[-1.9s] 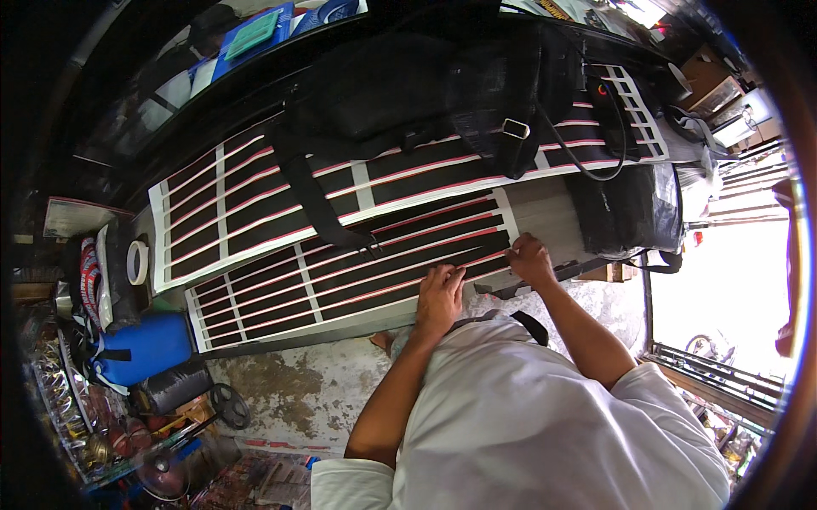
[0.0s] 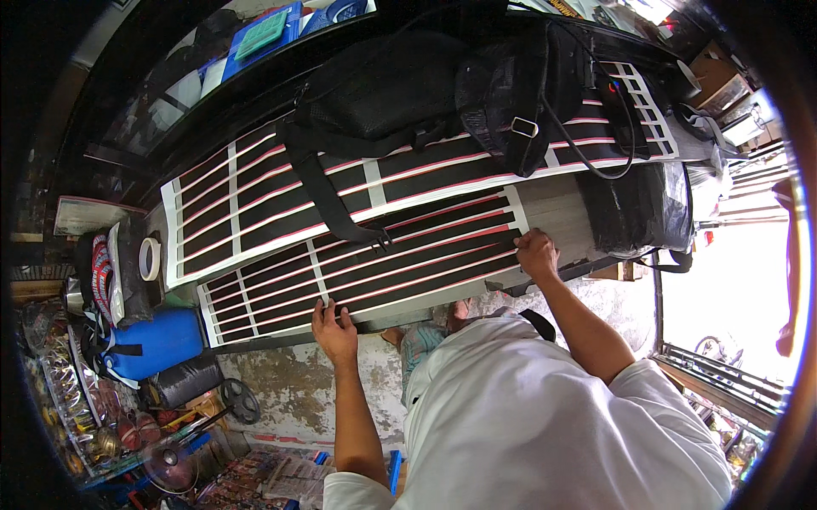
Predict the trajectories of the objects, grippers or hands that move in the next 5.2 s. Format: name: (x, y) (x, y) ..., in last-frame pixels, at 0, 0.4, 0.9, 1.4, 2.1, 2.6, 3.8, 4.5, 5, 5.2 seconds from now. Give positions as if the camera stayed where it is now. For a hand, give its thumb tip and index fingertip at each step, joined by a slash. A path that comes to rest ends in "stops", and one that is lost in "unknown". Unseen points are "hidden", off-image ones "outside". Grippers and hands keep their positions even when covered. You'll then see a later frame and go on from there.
left hand: (344, 309)/(331, 300) (344, 306)/(331, 296) (354, 289)/(337, 276) (353, 291)/(338, 277) (352, 291)/(338, 278) (352, 291)/(339, 278) (361, 277)/(347, 260) (361, 276)/(348, 260) (361, 261)/(347, 249) (361, 261)/(347, 249)
right hand: (518, 243)/(522, 243) (517, 238)/(523, 239) (518, 227)/(522, 223) (515, 221)/(521, 222) (518, 225)/(522, 224) (517, 225)/(520, 223) (510, 213)/(516, 212) (509, 209)/(515, 208) (502, 199)/(515, 193) (498, 199)/(511, 195)

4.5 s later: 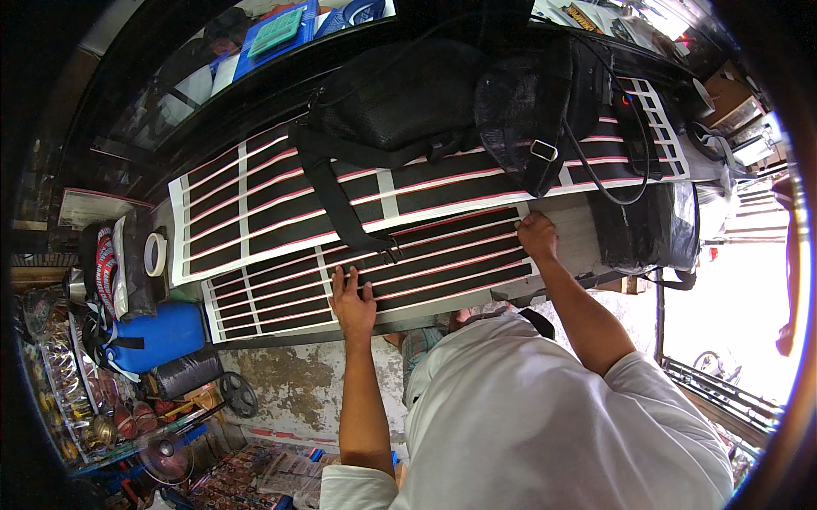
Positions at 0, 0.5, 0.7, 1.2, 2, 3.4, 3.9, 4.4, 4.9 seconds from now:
left hand: (367, 283)/(354, 267) (368, 269)/(354, 257) (367, 269)/(354, 256) (369, 270)/(354, 255) (367, 259)/(353, 251) (396, 261)/(380, 248) (403, 255)/(383, 235) (403, 255)/(385, 231) (411, 253)/(391, 228)
right hand: (517, 223)/(523, 222) (511, 212)/(524, 207) (507, 212)/(520, 209) (510, 207)/(520, 204) (512, 203)/(519, 205) (507, 201)/(521, 191) (508, 201)/(519, 192) (510, 206)/(521, 198) (509, 208)/(515, 198)

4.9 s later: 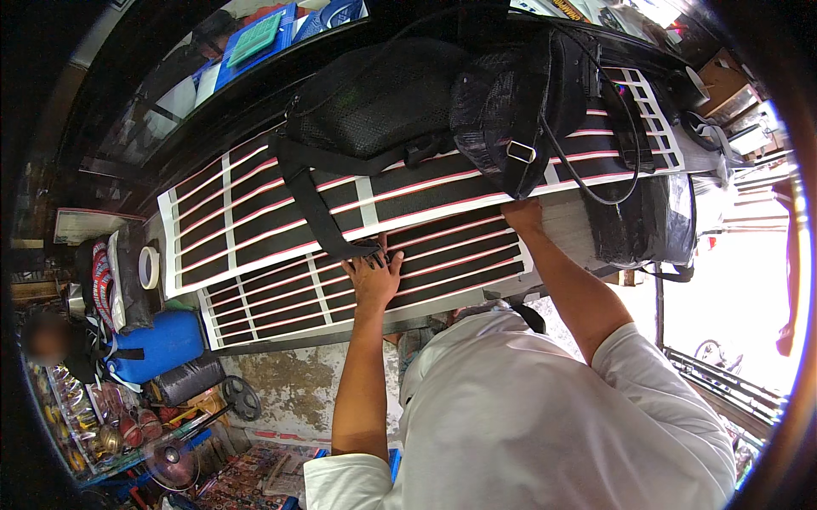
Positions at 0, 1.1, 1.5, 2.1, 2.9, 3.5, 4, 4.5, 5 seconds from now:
roll of white masking tape: (148, 268) (148, 268) (148, 268) (133, 311) (291, 363) (292, 360) (298, 359) (371, 342) (419, 353)
left hand: (403, 253)/(382, 229) (366, 322)/(347, 303) (177, 287)/(161, 278) (153, 325)/(148, 317) (297, 370)/(293, 364) (299, 369)/(295, 362) (304, 368)/(300, 362) (376, 356)/(374, 348) (426, 367)/(422, 359)
right hand: (502, 204)/(508, 193) (481, 306)/(483, 303) (423, 306)/(425, 307) (420, 328)/(424, 308) (414, 247)/(425, 222) (415, 244)/(429, 219) (426, 282)/(443, 262) (417, 340)/(413, 320) (430, 355)/(424, 336)

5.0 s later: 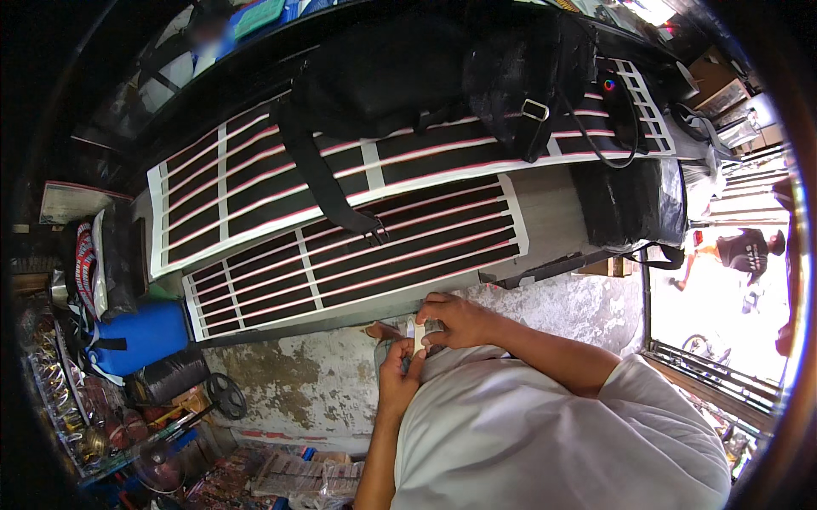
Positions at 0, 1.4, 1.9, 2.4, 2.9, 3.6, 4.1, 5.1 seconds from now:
roll of white masking tape: (416, 337) (419, 352) (415, 354) (416, 354) (418, 354) (419, 352) (422, 338) (419, 312)
left hand: (423, 352)/(419, 344) (426, 370)/(424, 363) (421, 374)/(419, 366) (423, 372)/(420, 365) (424, 372)/(422, 365) (425, 371)/(423, 363) (430, 359)/(428, 352) (428, 331)/(427, 323)
right hand: (428, 339)/(421, 319) (413, 219)/(409, 216) (412, 227)/(401, 217) (412, 228)/(407, 222) (414, 231)/(406, 221) (411, 225)/(406, 222) (401, 210)/(397, 203) (393, 197)/(387, 183)

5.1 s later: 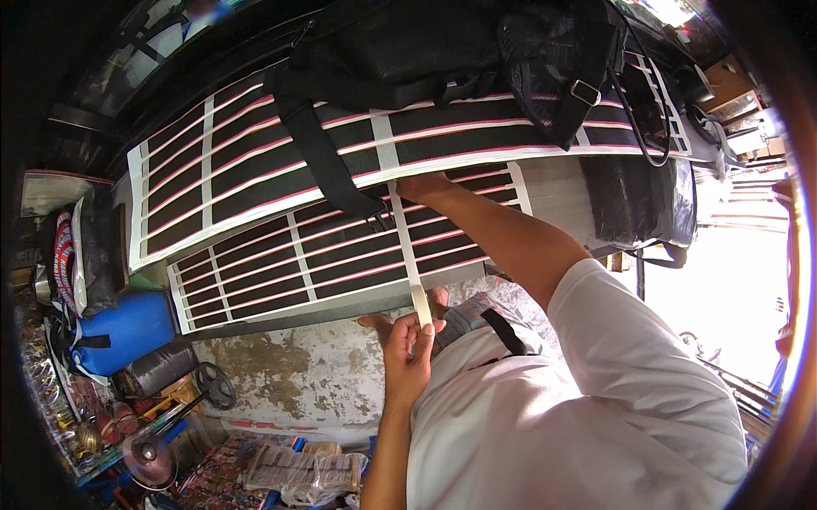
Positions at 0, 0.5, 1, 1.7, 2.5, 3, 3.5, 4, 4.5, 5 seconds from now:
roll of white masking tape: (421, 307) (424, 305) (423, 306) (423, 323) (420, 312) (419, 313) (423, 305) (426, 305) (422, 304) (408, 348)
left hand: (430, 327)/(429, 319) (435, 324)/(433, 315) (433, 325)/(432, 315) (419, 312)/(427, 326) (418, 297)/(405, 313) (415, 293)/(422, 317) (416, 289)/(426, 316) (419, 288)/(426, 307) (435, 293)/(431, 287) (405, 343)/(401, 335)
right hand: (392, 182)/(385, 166) (389, 179)/(382, 156) (388, 183)/(380, 168) (381, 165)/(379, 146) (389, 166)/(386, 144) (394, 164)/(392, 141) (426, 272)/(430, 262) (420, 278)/(409, 263) (416, 282)/(399, 268) (445, 286)/(451, 276)

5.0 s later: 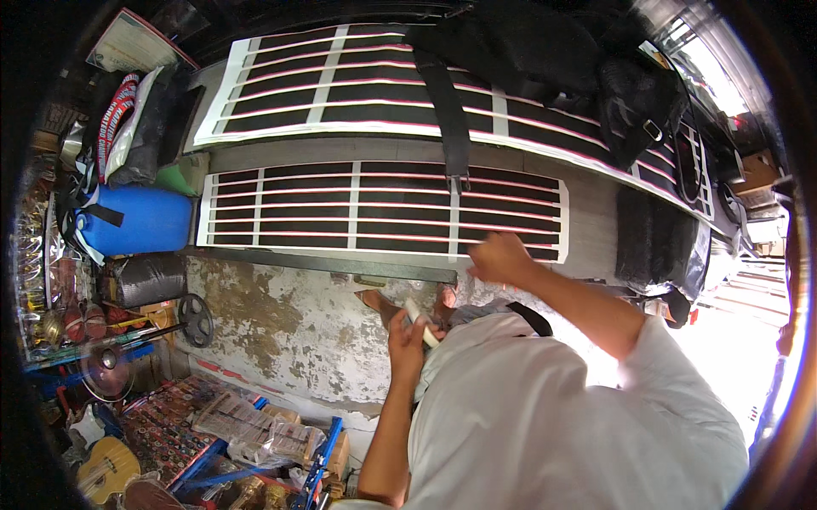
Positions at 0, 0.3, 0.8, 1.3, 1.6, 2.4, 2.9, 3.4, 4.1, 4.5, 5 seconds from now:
roll of white masking tape: (423, 325) (399, 332) (200, 195) (187, 121) stops
left hand: (423, 318)/(419, 310) (398, 331)/(406, 332) (217, 210)/(214, 213) (184, 147)/(168, 135) (309, 253)/(302, 232) (374, 274)/(363, 249) (371, 270)/(363, 249) (394, 277)/(382, 251) (416, 281)/(402, 253) unknown
right hand: (476, 276)/(484, 268) (488, 302)/(500, 309) (451, 304)/(460, 302) (448, 323)/(452, 322) (490, 309)/(489, 308) (541, 258)/(556, 262) (547, 256)/(555, 261) (551, 257)/(558, 252) (490, 265)/(484, 251) (480, 266)/(474, 251) (481, 266)/(474, 252)

